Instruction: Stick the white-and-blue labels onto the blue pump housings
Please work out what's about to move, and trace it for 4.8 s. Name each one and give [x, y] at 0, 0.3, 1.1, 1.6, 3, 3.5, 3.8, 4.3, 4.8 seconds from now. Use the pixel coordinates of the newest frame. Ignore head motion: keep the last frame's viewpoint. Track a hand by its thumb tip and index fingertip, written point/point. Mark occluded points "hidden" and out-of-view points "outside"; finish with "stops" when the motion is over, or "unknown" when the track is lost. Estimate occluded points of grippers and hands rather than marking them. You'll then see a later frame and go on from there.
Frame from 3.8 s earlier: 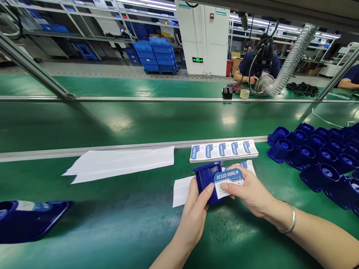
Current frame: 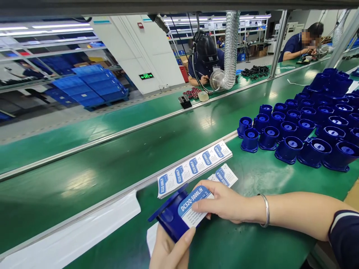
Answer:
blue pump housing: [177, 216] [181, 218] [176, 221] [180, 221] [179, 230] [197, 235] [201, 223] [206, 217] [205, 215]
white-and-blue label: [195, 205] [194, 209] [187, 215] [194, 215] [181, 235] [193, 241] [198, 228] [203, 222] [202, 220]
left hand: [191, 218]/[178, 198] [168, 219]/[174, 198] [172, 218]/[176, 201] [177, 224]/[180, 203] [161, 235]/[176, 210] [188, 216]/[209, 210] [191, 211]/[206, 205] [192, 214]/[206, 202] [201, 218]/[202, 200]
right hand: [191, 211]/[195, 203] [189, 214]/[195, 206] [191, 204]/[206, 203] [196, 202]/[213, 209] [197, 196]/[198, 190] [200, 201]/[182, 200] [201, 194]/[192, 194] [202, 190]/[203, 180] [200, 191]/[201, 182]

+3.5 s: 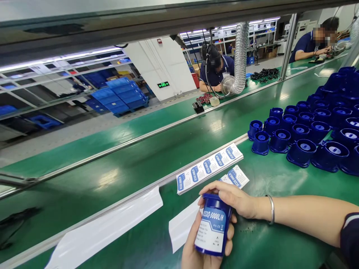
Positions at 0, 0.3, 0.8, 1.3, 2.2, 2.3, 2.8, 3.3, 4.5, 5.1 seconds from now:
blue pump housing: [214, 226] [216, 216] [221, 211] [220, 209] [221, 212] [220, 213] [186, 216] [179, 219] [187, 211] [192, 214]
white-and-blue label: [211, 230] [214, 221] [218, 216] [217, 214] [218, 216] [217, 216] [192, 216] [191, 218] [201, 209] [200, 216]
left hand: [205, 208]/[223, 205] [207, 205]/[220, 201] [209, 207]/[220, 198] [216, 212]/[216, 197] [213, 204]/[231, 203] [212, 204]/[230, 204] [187, 218]/[182, 197] [194, 221]/[181, 201] [205, 211]/[186, 200] [198, 215]/[186, 201]
right hand: [217, 195]/[200, 194] [217, 190]/[208, 190] [218, 187]/[217, 178] [216, 188]/[216, 179] [213, 187]/[212, 193] [212, 187]/[211, 193] [211, 194]/[202, 196] [210, 205]/[199, 205] [210, 197]/[216, 203] [202, 201]/[208, 197]

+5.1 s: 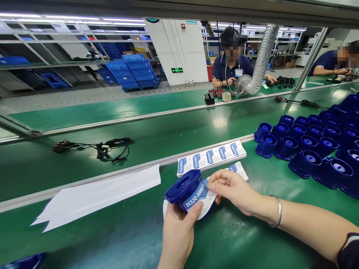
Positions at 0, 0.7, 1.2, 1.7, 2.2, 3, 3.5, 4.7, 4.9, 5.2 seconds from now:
blue pump housing: [191, 197] [198, 202] [196, 195] [196, 199] [199, 199] [203, 198] [204, 199] [204, 199] [205, 199] [204, 202]
white-and-blue label: [200, 200] [204, 206] [207, 202] [207, 197] [213, 196] [217, 196] [216, 198] [218, 194] [219, 194] [217, 198]
left hand: [198, 198]/[186, 184] [195, 200]/[193, 184] [198, 192]/[190, 179] [200, 200]/[195, 183] [207, 202]/[199, 181] [211, 197]/[204, 178] [212, 198]/[207, 179] [212, 203]/[205, 181] [212, 203]/[205, 180] [203, 196]/[204, 180]
right hand: [206, 185]/[209, 185] [208, 193]/[223, 202] [215, 198]/[224, 209] [217, 186]/[225, 191] [209, 185]/[212, 188] [215, 190]/[216, 197] [218, 193]/[215, 200] [214, 182]/[220, 187] [214, 183]/[221, 188] [213, 185]/[219, 191]

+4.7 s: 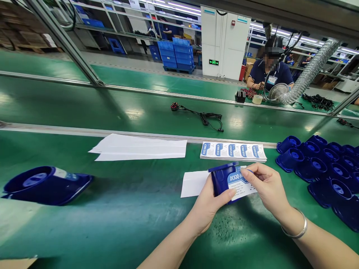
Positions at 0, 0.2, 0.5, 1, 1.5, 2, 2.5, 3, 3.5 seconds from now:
blue pump housing: [226, 183] [227, 183] [226, 185] [226, 183] [222, 186] [223, 182] [216, 177] [222, 181] [222, 186]
white-and-blue label: [241, 184] [241, 184] [239, 187] [240, 185] [233, 189] [235, 184] [228, 179] [233, 181] [227, 191]
left hand: [235, 188]/[228, 168] [235, 188]/[227, 168] [230, 179]/[227, 167] [235, 195]/[230, 169] [224, 178]/[223, 169] [229, 184]/[221, 164] [220, 176]/[215, 160] [224, 179]/[222, 168] [215, 189]/[217, 179]
right hand: [242, 171]/[243, 178] [242, 172]/[243, 179] [240, 174]/[242, 181] [241, 171]/[244, 179] [237, 173]/[238, 183] [241, 171]/[236, 176] [239, 173]/[247, 182] [246, 174]/[253, 188] [240, 181]/[247, 194]

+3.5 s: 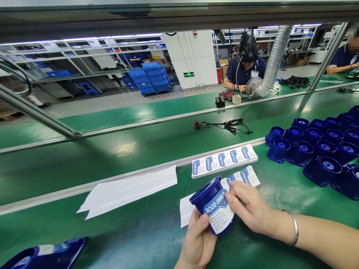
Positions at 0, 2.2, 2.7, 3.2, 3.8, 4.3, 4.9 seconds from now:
blue pump housing: [214, 207] [210, 198] [210, 196] [208, 205] [226, 215] [232, 218] [235, 220]
white-and-blue label: [219, 211] [211, 203] [211, 201] [207, 209] [225, 220] [230, 224] [232, 226]
right hand: [228, 197]/[238, 208] [223, 198]/[221, 187] [224, 200]/[221, 188] [226, 198]/[223, 189] [237, 189]/[218, 185] [233, 190]/[218, 194] [224, 193]/[224, 170]

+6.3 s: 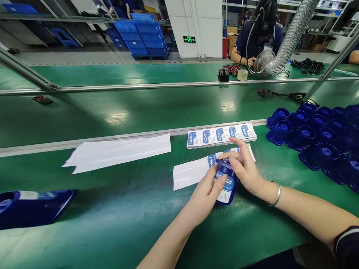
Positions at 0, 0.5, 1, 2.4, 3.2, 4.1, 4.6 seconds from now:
blue pump housing: [225, 182] [226, 181] [229, 177] [227, 170] [229, 172] [226, 169] [226, 168]
white-and-blue label: [224, 187] [223, 184] [227, 181] [224, 173] [226, 177] [223, 171] [222, 169]
left hand: [227, 173]/[229, 164] [237, 186]/[226, 166] [219, 165]/[225, 164] [213, 161]/[223, 156] [215, 165]/[221, 158] [229, 175]/[223, 156] [235, 184]/[219, 153]
right hand: [228, 159]/[229, 140] [222, 162]/[228, 142] [239, 153]/[233, 139] [236, 148]/[234, 137] [242, 154]/[234, 143] [234, 146]/[233, 137] [233, 145]/[232, 139]

